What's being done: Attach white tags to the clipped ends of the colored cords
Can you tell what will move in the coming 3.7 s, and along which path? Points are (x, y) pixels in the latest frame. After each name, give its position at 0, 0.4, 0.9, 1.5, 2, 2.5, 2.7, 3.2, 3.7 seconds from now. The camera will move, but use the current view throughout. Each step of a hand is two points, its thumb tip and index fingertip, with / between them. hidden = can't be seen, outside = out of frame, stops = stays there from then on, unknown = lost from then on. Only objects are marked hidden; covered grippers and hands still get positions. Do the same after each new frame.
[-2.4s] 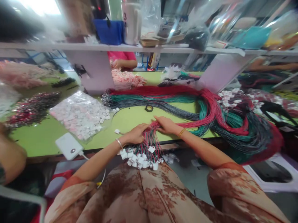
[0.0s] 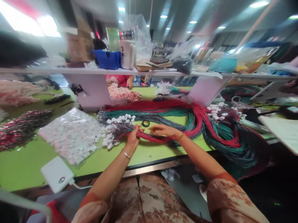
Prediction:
multicolored cord bundle with white tags: (153, 139) (149, 136) (149, 140) (153, 140) (154, 135) (153, 136) (153, 137) (150, 132) (159, 137)
black tape roll: (146, 123) (145, 119) (144, 131) (141, 141) (142, 137) (142, 131) (142, 128) (142, 122) (141, 139)
left hand: (139, 124)/(139, 127) (139, 125)/(139, 122) (138, 126)/(138, 130) (143, 127)/(140, 131) (144, 132)/(141, 129) unknown
right hand: (152, 134)/(149, 132) (144, 116)/(146, 121) (141, 124)/(145, 128) (137, 144)/(138, 145) (139, 135)/(138, 134) (140, 130)/(144, 134) (137, 132)/(138, 134) (141, 116)/(145, 117) (144, 141)/(147, 140)

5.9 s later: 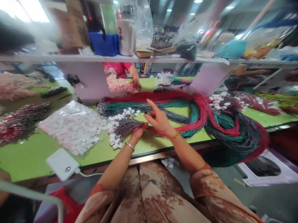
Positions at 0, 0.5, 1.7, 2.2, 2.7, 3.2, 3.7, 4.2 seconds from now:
multicolored cord bundle with white tags: (156, 132) (159, 128) (229, 129) (236, 132) (240, 126) (241, 124) hidden hidden
left hand: (147, 122)/(145, 124) (144, 121)/(142, 118) (172, 150)/(172, 150) (172, 148)/(171, 149) stops
right hand: (145, 117)/(144, 109) (145, 126)/(144, 125) (237, 117)/(245, 117) (197, 120)/(195, 123) (211, 119)/(210, 120) (204, 109)/(204, 108) (205, 116)/(204, 118) (196, 126)/(197, 126)

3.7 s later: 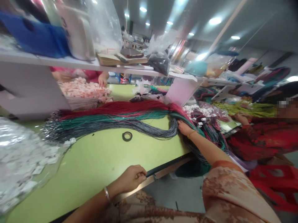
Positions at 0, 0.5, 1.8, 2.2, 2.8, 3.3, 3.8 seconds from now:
bunch of gray cords: hidden (165, 137) (146, 133) (150, 139) (137, 151) (128, 157) (142, 150)
left hand: (144, 179)/(146, 178) (145, 176)/(147, 177) (105, 141)/(104, 132) (95, 134)/(88, 126) (95, 136)/(97, 135) (102, 151)/(103, 148) (122, 175)/(121, 154)
right hand: (179, 128)/(179, 130) (172, 141)/(173, 141) (88, 134)/(90, 133) (70, 127)/(84, 131) (107, 121)/(115, 128) (133, 168)/(131, 162) (158, 152)/(162, 146)

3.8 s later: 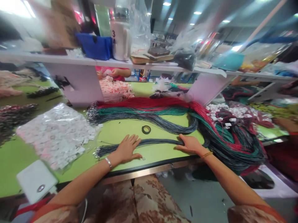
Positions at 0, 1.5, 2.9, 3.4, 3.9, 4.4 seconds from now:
bunch of gray cords: (161, 141) (151, 143) stops
bunch of green cords: hidden (177, 112) (156, 112) (149, 111) (142, 107) (145, 89)
left hand: (143, 157)/(142, 141) (142, 157)/(145, 140) (143, 155)/(143, 138) (123, 117)/(120, 110) (122, 114)/(116, 109) (119, 109)/(116, 107)
right hand: (177, 146)/(181, 141) (191, 113)/(190, 112) (121, 108)/(122, 106) (109, 107)/(113, 108) (112, 96)/(119, 105) (155, 92)/(155, 102)

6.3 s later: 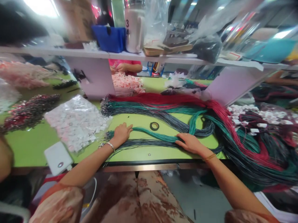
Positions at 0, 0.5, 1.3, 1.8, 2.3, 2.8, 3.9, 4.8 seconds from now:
bunch of green cords: (161, 136) (166, 135) (147, 133) stops
bunch of red cords: hidden hidden (194, 100) (196, 101) (189, 105) hidden (158, 84) (151, 128)
left hand: (132, 130)/(132, 126) (149, 143)/(147, 129) (149, 144)/(150, 131) (149, 143)/(150, 130) (150, 143)/(149, 131) (150, 143)/(149, 131) (149, 141)/(147, 125) (138, 107)/(138, 112)
right hand: (176, 142)/(177, 139) (184, 141)/(178, 136) (200, 107)/(202, 105) (201, 106)/(204, 106) (202, 109)/(204, 110) unknown

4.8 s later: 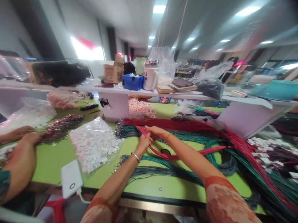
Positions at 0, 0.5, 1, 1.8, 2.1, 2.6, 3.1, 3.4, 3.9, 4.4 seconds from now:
bunch of red cords: (163, 155) (160, 146) (159, 151) (160, 139) (167, 145) (160, 147) (170, 159) (169, 150) (169, 157) (166, 152)
left hand: (150, 132)/(150, 136) (146, 136)/(146, 129) (143, 130)/(141, 124) (144, 129)/(143, 122) (148, 136)/(148, 132) (141, 142)/(141, 140) (149, 152)/(148, 153) (150, 148)/(149, 146) (150, 154)/(150, 147) (156, 167)/(155, 150)

